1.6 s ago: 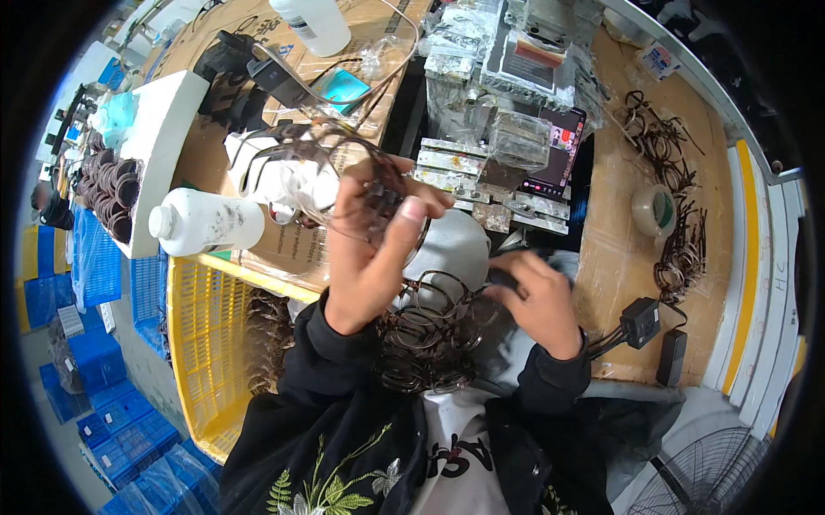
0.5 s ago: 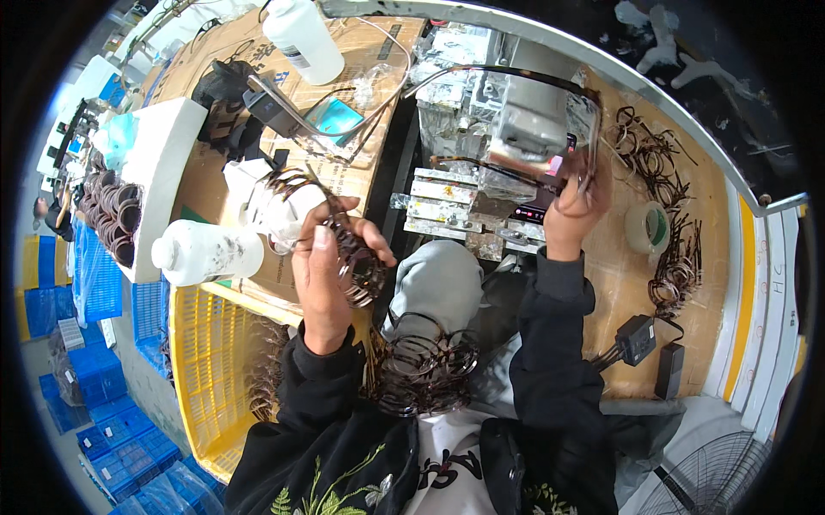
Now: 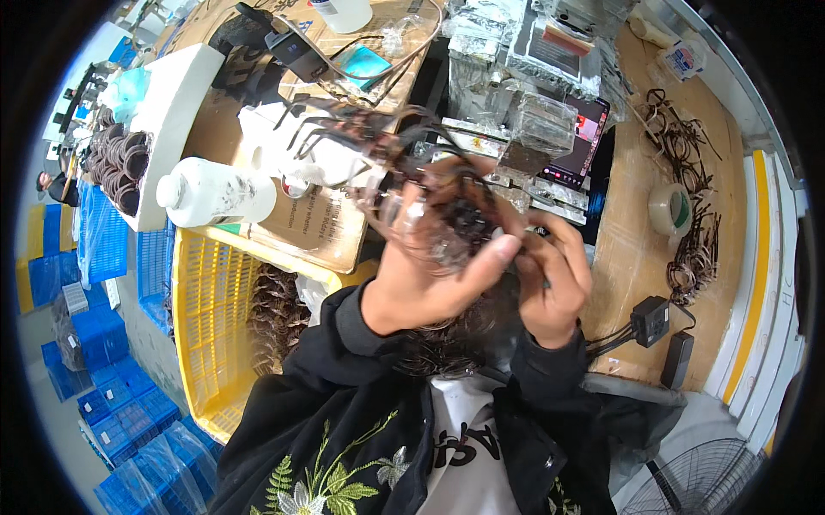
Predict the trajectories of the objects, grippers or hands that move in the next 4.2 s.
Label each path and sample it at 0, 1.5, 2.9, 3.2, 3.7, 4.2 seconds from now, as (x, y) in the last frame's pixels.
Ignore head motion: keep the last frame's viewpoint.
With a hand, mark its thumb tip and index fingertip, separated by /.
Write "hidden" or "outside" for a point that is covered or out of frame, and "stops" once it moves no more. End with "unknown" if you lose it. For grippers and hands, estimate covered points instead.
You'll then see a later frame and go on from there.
stack of tortoiseshell eyeglass frames: (419, 193) (382, 185) (343, 204) (383, 198) (417, 187) (345, 194)
tortoiseshell eyeglass frame: hidden hidden (609, 110) (621, 147) (445, 220) hidden
left hand: (507, 244)/(481, 157) (294, 182)/(409, 136) (364, 196)/(348, 156) (324, 156)/(398, 147) (490, 250)/(438, 134) (312, 177)/(338, 127)
right hand: (523, 251)/(524, 239) (584, 221)/(579, 201) (609, 129)/(598, 116) (609, 153)/(608, 146) (505, 244)/(508, 234) (551, 287)/(551, 283)

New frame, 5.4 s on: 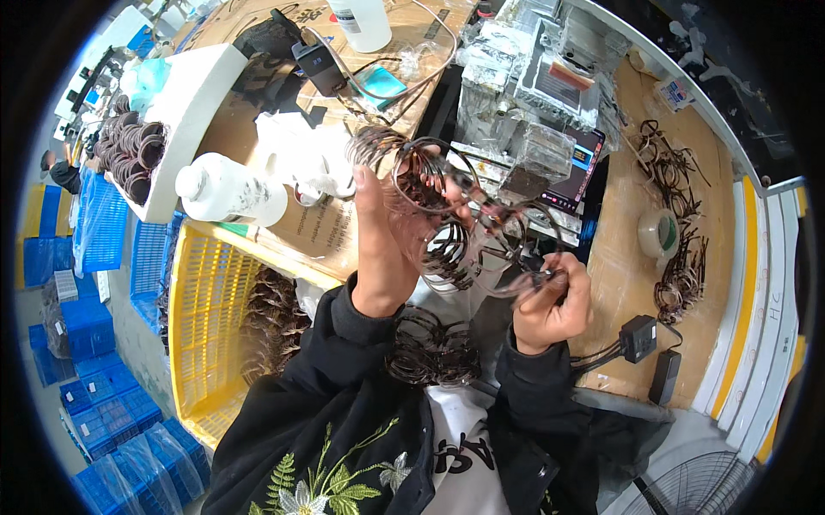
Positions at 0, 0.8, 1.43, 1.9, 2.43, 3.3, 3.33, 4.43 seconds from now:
stack of tortoiseshell eyeglass frames: (419, 206) (445, 216) (397, 221) (398, 224) (407, 197) (430, 220) (431, 221) (384, 245)
tortoiseshell eyeglass frame: (509, 251) (491, 261) hidden hidden hidden hidden hidden hidden
tortoiseshell eyeglass frame: hidden hidden hidden (445, 348) (665, 295) (556, 308) (554, 311) hidden
left hand: (345, 167)/(440, 154) (380, 198)/(466, 168) (369, 232)/(409, 147) (368, 205)/(410, 159) (441, 235)/(409, 176) (368, 218)/(453, 168) (371, 218)/(457, 172) (393, 332)/(372, 250)
right hand: (556, 266)/(553, 252) (530, 261)/(527, 242) (466, 341)/(474, 327) (473, 366)/(476, 360) (644, 268)/(639, 256) (568, 294)/(586, 276) (562, 301)/(584, 284) (472, 322)/(480, 282)

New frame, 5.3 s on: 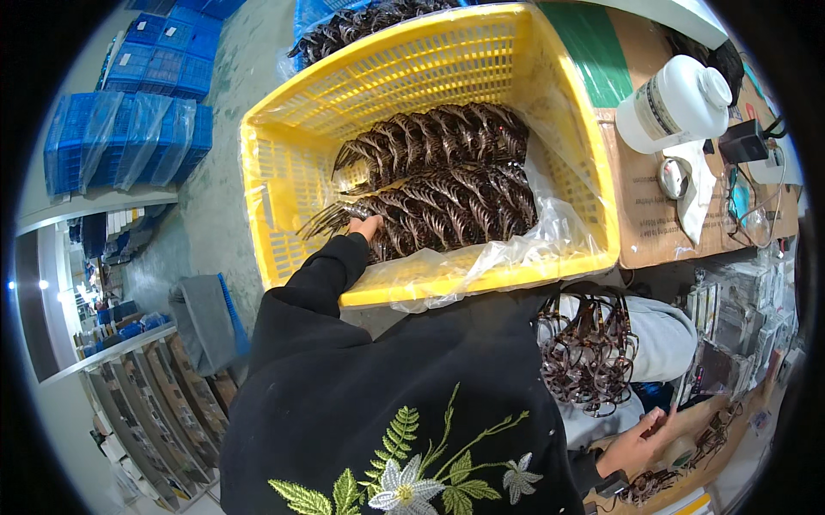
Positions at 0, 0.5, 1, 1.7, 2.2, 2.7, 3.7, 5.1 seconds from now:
stack of tortoiseshell eyeglass frames: (367, 221) (418, 222) (413, 215) (684, 363) (684, 363) hidden hidden hidden
pile of tortoiseshell eyeglass frames: (586, 350) (586, 350) (586, 350) (586, 350) (586, 350) (579, 353) (640, 348) (701, 430)
tortoiseshell eyeglass frame: hidden hidden (611, 376) (737, 413) (735, 402) (670, 483) (640, 499) hidden
left hand: (373, 217)/(365, 225) (379, 210)/(386, 215) (361, 198)/(364, 205) (466, 257)/(476, 231) (481, 322)/(486, 280) (509, 321)/(570, 271) (607, 332)/(634, 287) (680, 322)/(695, 304)
right hand: (658, 413)/(672, 403) (605, 403)/(619, 391) (609, 413)/(620, 412) (730, 409)/(731, 401) (727, 400)/(735, 397) (664, 477)/(659, 470) (642, 490)/(638, 484) (718, 435)/(716, 430)

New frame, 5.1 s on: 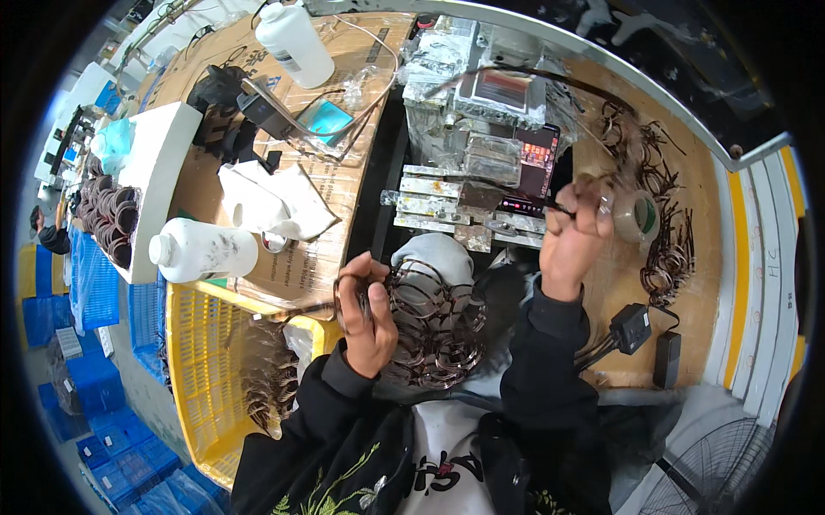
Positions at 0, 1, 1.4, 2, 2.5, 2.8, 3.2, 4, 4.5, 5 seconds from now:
stack of tortoiseshell eyeglass frames: (346, 299) (344, 259) (315, 226) (303, 238) (348, 216) (353, 247) (304, 244) (343, 225) (324, 233) (299, 259)
tortoiseshell eyeglass frame: (603, 161) (394, 281) hidden hidden hidden hidden hidden hidden hidden hidden
tortoiseshell eyeglass frame: hidden hidden (456, 300) (559, 136) (500, 243) hidden hidden hidden hidden hidden
tortoiseshell eyeglass frame: hidden hidden hidden hidden hidden hidden (609, 208) (492, 234) hidden hidden
tortoiseshell eyeglass frame: hidden hidden hidden hidden hidden hidden hidden hidden (432, 308) (561, 137)
left hand: (376, 284)/(366, 257) (440, 308)/(417, 220) (361, 234)/(348, 207) (346, 245)/(338, 213) (312, 245)/(391, 181) (428, 261)/(394, 197) (338, 237)/(318, 201) (305, 230)/(375, 187) (382, 230)/(346, 189) (324, 243)/(293, 209)
right hand: (597, 184)/(586, 190) (499, 272)/(500, 254) (502, 292)/(504, 288) (562, 151)/(548, 138) (520, 226)/(523, 214) (473, 254)/(478, 238) (590, 214)/(580, 206) (529, 220)/(527, 208) (466, 308)/(466, 297) (572, 158)/(561, 146)

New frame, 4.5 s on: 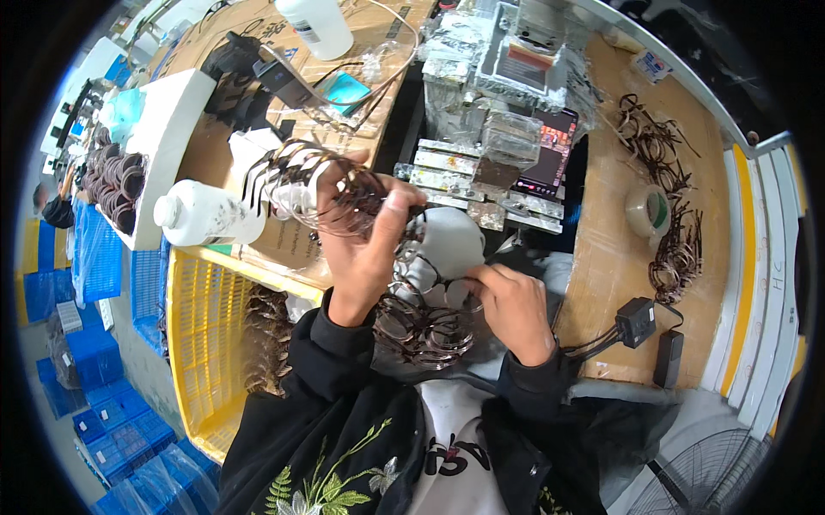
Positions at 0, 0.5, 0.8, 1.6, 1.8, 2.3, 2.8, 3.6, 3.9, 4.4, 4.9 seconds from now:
stack of tortoiseshell eyeglass frames: (338, 196) (310, 222) (286, 221) (317, 207) (301, 212) (310, 214) (315, 213) (342, 215) (326, 214) (314, 219) (317, 225)
tortoiseshell eyeglass frame: (441, 283) (581, 121) (576, 116) hidden hidden hidden hidden hidden hidden hidden hidden
tortoiseshell eyeglass frame: hidden hidden hidden hidden (432, 327) (651, 190) (586, 113) hidden hidden hidden hidden
tortoiseshell eyeglass frame: hidden hidden hidden hidden hidden hidden hidden hidden (434, 314) (653, 245) (580, 118)
left hand: (398, 197)/(363, 153) (337, 207)/(307, 172) (306, 211)/(280, 170) (394, 212)/(341, 154) (351, 195)/(318, 167) (341, 197)/(321, 180) (336, 194)/(324, 176) (400, 248)/(361, 151) (351, 215)/(329, 153) (315, 218)/(305, 163) (321, 229)/(312, 173)
right hand: (475, 285)/(476, 274) (590, 143)/(580, 130) (569, 133)/(570, 120) (467, 283)/(478, 251) (462, 326)/(466, 312) (636, 208)/(627, 204) (574, 139)/(562, 135) (464, 284)/(473, 262) (469, 312)/(473, 309) (626, 224)/(628, 208) (580, 136)/(575, 120)

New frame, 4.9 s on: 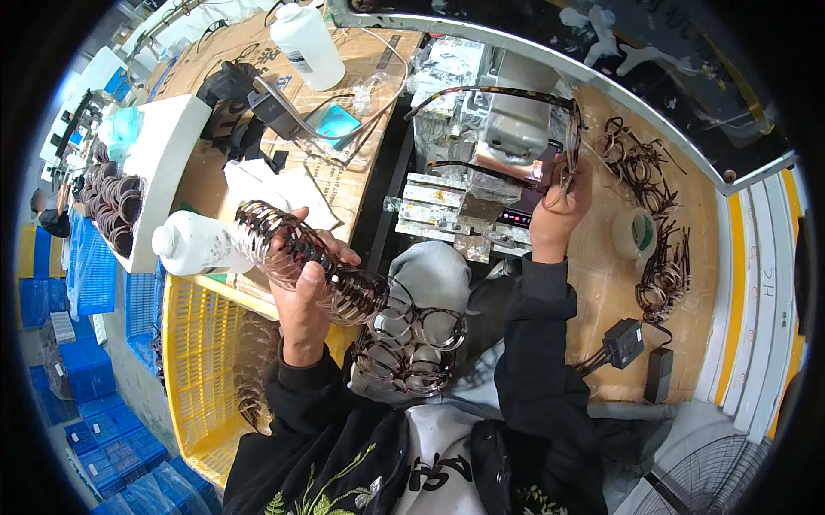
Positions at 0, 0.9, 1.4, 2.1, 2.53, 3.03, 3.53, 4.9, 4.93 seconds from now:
stack of tortoiseshell eyeglass frames: (309, 261) (347, 263) (304, 261) (297, 261) (339, 255) (340, 291) (238, 366) (302, 434) (302, 437)
tortoiseshell eyeglass frame: (565, 148) (382, 280) hidden hidden hidden hidden hidden hidden hidden
tortoiseshell eyeglass frame: hidden hidden (424, 320) (564, 140) (566, 295) (429, 318) hidden hidden hidden
left hand: (313, 267)/(304, 209) (406, 341)/(368, 200) (310, 281)/(294, 192) (290, 280)/(283, 209) (345, 277)/(348, 209) (372, 387)/(387, 246) (255, 426)/(236, 302) (304, 428)/(303, 434) (303, 429)/(303, 433)
right hand: (564, 166)/(559, 150) (445, 296)/(444, 278) (458, 310)/(462, 303) (567, 163)/(555, 155) (557, 249)/(561, 249) (493, 314)/(488, 301) (394, 498)/(383, 486) outside outside

